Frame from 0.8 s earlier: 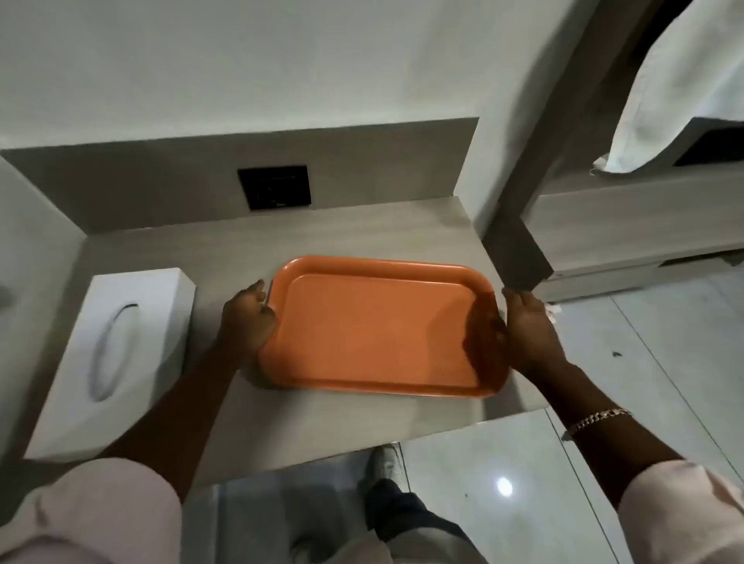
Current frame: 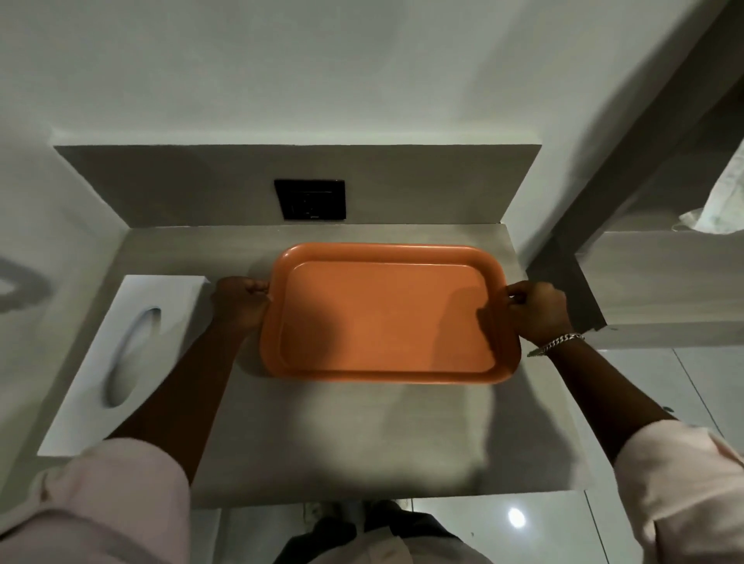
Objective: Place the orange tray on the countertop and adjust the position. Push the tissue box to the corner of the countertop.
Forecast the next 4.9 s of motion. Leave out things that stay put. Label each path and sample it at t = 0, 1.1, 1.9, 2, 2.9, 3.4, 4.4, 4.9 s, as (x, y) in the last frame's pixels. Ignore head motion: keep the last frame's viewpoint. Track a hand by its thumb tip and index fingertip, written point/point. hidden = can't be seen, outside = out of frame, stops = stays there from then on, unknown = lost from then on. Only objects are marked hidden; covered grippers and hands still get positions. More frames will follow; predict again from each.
orange plastic tray: (389, 314) (385, 300) (384, 278) (385, 275) (395, 269) stops
white tissue box: (131, 357) (131, 357) (131, 357) (131, 357) (131, 357) (136, 359) (106, 331) (104, 326)
left hand: (270, 302)/(268, 289) (356, 367)/(337, 315) (363, 350)/(345, 303) (362, 345)/(344, 300) (186, 372)/(119, 330) (188, 371)/(106, 327) (151, 361)/(83, 330) (153, 415)/(93, 377)
right hand: (510, 302)/(502, 297) (403, 355)/(426, 306) (384, 347)/(400, 304) (384, 343)/(399, 300) (226, 411)/(224, 355) (218, 424)/(220, 369) (192, 413)/(182, 353) (147, 387)/(115, 341)

